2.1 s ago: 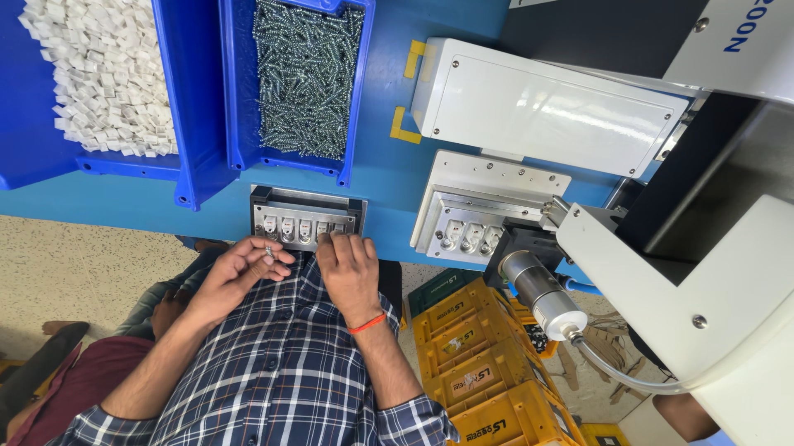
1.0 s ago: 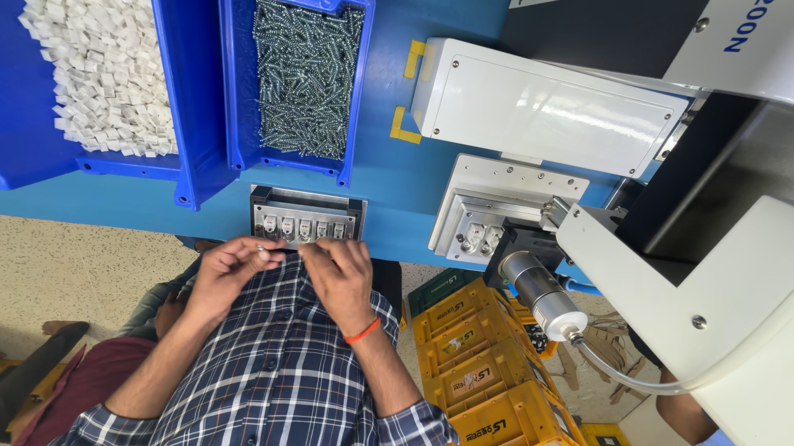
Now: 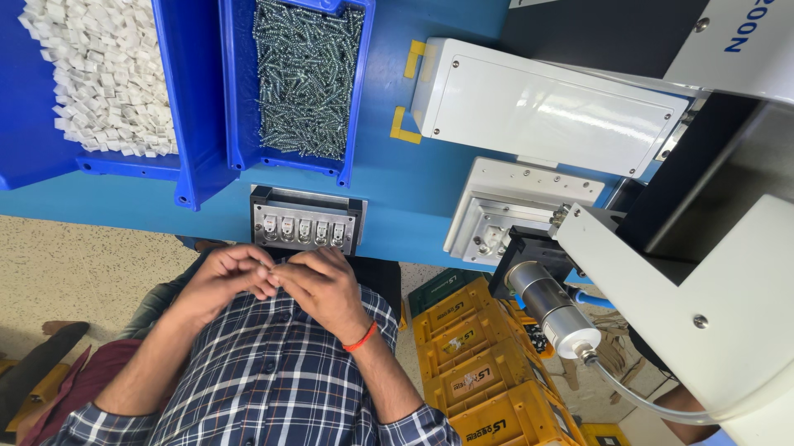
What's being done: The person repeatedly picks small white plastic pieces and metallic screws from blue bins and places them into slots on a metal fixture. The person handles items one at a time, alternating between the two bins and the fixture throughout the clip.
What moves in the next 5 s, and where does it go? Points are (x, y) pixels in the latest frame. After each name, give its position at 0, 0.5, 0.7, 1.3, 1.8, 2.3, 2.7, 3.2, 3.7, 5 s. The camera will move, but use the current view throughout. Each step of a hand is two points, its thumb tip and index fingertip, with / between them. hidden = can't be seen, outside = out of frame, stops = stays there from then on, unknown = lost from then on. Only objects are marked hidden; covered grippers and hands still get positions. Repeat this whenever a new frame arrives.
bunch of metal screws: (268, 271) (246, 248) (256, 256) hidden hidden hidden hidden hidden hidden hidden
handful of white plastic pieces: hidden hidden hidden hidden hidden (137, 98) (115, 161) (226, 269) (231, 255) (248, 260)
left hand: (263, 269)/(273, 265) (244, 252)/(255, 242) (250, 258)/(259, 252) (205, 235)/(219, 229) (185, 135)/(156, 99) (111, 72)/(142, 72) (93, 147)/(113, 150) (206, 259)/(237, 253) (221, 245)/(241, 244) (258, 266)/(264, 253)
right hand: (278, 277)/(276, 268) (289, 241)/(288, 231) (279, 255)/(270, 241) (275, 246)/(272, 235) (263, 249)/(264, 233) (292, 281)/(303, 268) (259, 302)/(273, 280) (241, 296)/(236, 278) (318, 270)/(317, 261) (337, 234)/(338, 226)

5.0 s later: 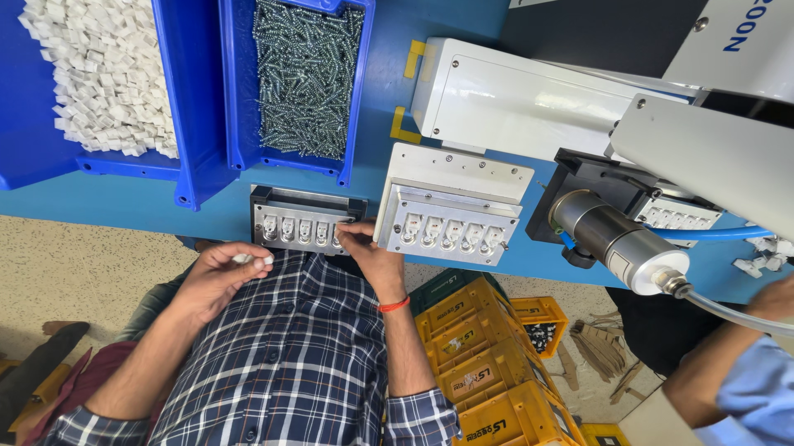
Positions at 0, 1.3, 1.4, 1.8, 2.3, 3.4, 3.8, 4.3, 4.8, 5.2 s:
handful of white plastic pieces: (248, 259) (252, 253) (258, 253) (255, 256) (237, 244) (237, 248) (230, 253) (237, 248) (228, 244) hidden
left hand: (258, 264)/(264, 252) (246, 252)/(268, 247) (251, 253)/(271, 246) (263, 260)/(275, 243) (239, 249)/(253, 232) (237, 248)/(252, 240) (221, 242)/(240, 247) (232, 247)/(244, 240) (232, 247)/(237, 240) (101, 193)/(76, 152)
right hand: (338, 233)/(339, 225) (321, 231)/(323, 222) (318, 234)/(322, 223) (269, 272)/(276, 253) (305, 235)/(304, 228) (290, 238)/(288, 228) (288, 228)/(287, 223) (289, 227)/(287, 225) (257, 252)/(251, 240) (270, 228)/(267, 222)

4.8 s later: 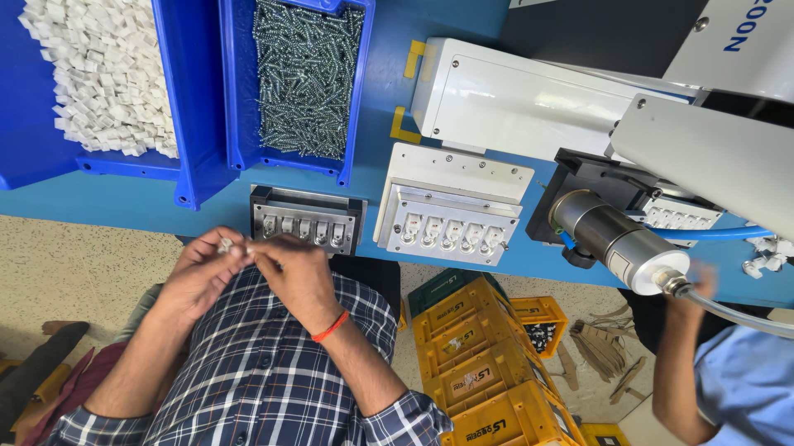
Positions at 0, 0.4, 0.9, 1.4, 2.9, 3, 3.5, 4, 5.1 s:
metal five-slot fixture plate: (304, 228) (304, 228) (304, 228) (304, 228) (304, 228) (304, 228) (302, 231) (386, 273) hidden
metal five-slot fixture plate: (452, 232) (452, 232) (452, 232) (452, 232) (452, 232) (452, 232) (452, 232) (452, 232) (393, 267)
left hand: (231, 248)/(236, 241) (99, 195)/(74, 154) (208, 239)/(207, 232) (251, 242)/(245, 220) (193, 227)/(231, 222) (167, 225)/(206, 218) outside/(27, 210) (83, 219)/(88, 218) (364, 277)/(381, 237)
right hand: (255, 253)/(250, 241) (268, 230)/(266, 224) (267, 228)/(266, 227) (266, 226)/(266, 224) (243, 276)/(236, 254) (185, 260)/(168, 239) (286, 237)/(273, 202) (385, 284)/(394, 259) (594, 230)/(599, 224)

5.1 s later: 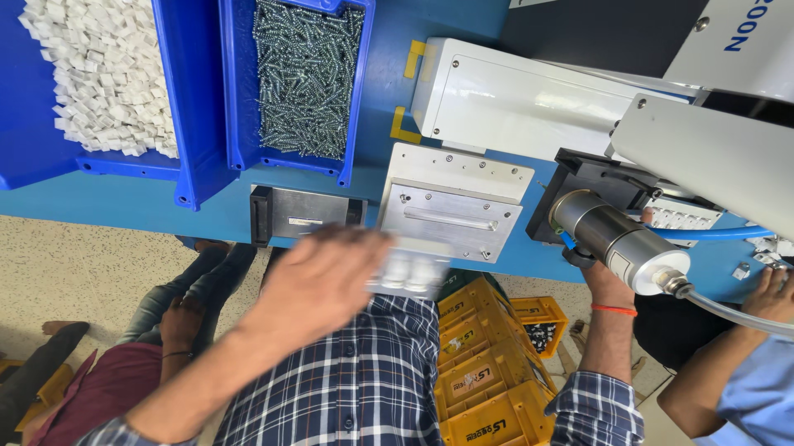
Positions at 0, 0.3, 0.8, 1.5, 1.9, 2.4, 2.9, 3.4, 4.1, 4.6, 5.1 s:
metal five-slot fixture plate: (390, 266) (289, 246) (304, 231) stops
metal five-slot fixture plate: hidden (569, 272) (465, 265) (450, 239) (455, 230) stops
bunch of metal screws: hidden hidden hidden hidden hidden hidden hidden hidden (311, 145) (251, 255) (242, 252)
left hand: (360, 277)/(377, 236) (286, 271)/(288, 220) (302, 252)/(309, 204) (349, 276)/(380, 264) (353, 263)/(398, 251) (334, 256)/(314, 219) (329, 174)/(325, 138) (333, 131)/(333, 109) (304, 145)/(310, 131) (243, 253)/(261, 246) (231, 250)/(250, 241)
right hand: (589, 228)/(594, 222) (559, 284)/(588, 260) (454, 283)/(481, 241) (445, 264)/(448, 202) (565, 201)/(610, 174) (616, 168)/(652, 140) (635, 158)/(672, 131) (454, 289)/(454, 282) (354, 292)/(358, 279) (308, 129)/(315, 114) (301, 131)/(300, 123)

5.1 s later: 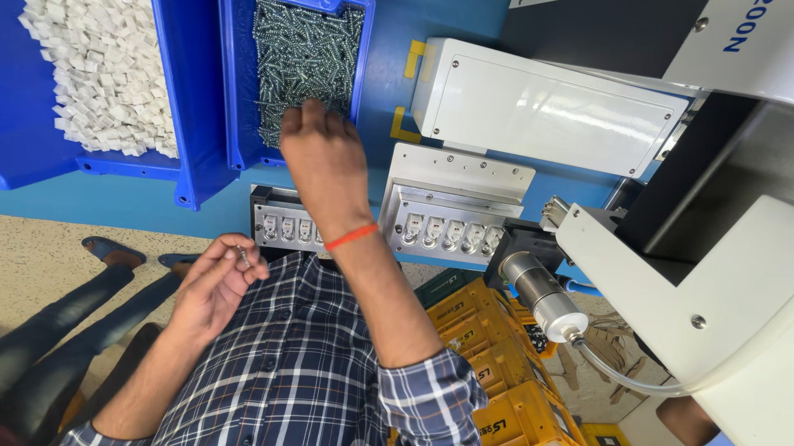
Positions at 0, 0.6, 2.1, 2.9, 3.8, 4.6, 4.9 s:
bunch of metal screws: (241, 254) (267, 265) (260, 297) (244, 272) (248, 266) (261, 264) (271, 267)
left hand: (230, 252)/(249, 243) (263, 278)/(275, 256) (275, 311)/(281, 297) (254, 279)/(260, 271) (253, 272)/(260, 260) (269, 270)/(278, 259) (282, 273)/(292, 263)
right hand: (300, 132)/(298, 125) (272, 270)/(276, 255) (284, 313)/(281, 301) (319, 252)/(323, 245) (335, 249)/(342, 243) (298, 278)/(301, 263) (289, 286)/(293, 276)

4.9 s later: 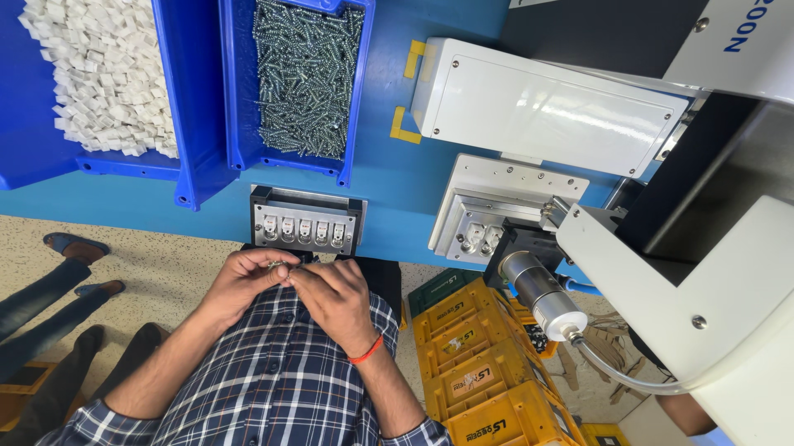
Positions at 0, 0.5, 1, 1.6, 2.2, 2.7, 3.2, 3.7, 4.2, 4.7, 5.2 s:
bunch of metal screws: (274, 265) (268, 255) (276, 255) (262, 253) (260, 251) (268, 258) (242, 246) (255, 253) hidden hidden hidden
left hand: (285, 272)/(295, 261) (268, 258)/(279, 245) (275, 255)/(288, 248) (258, 258)/(272, 248) (258, 255)/(269, 249) (270, 265)/(282, 264) (240, 248)/(251, 242) (258, 256)/(270, 256) (189, 233)/(202, 231) (195, 140)/(170, 87) (97, 66)/(113, 58)
right hand: (293, 285)/(296, 274) (322, 244)/(328, 239) (289, 274)/(290, 263) (309, 242)/(311, 234) (302, 243)/(305, 239) (280, 267)/(276, 257) (290, 246)/(289, 238) (268, 262)/(264, 254) (275, 240)/(274, 236) (266, 267)/(288, 252) (305, 278)/(326, 273)

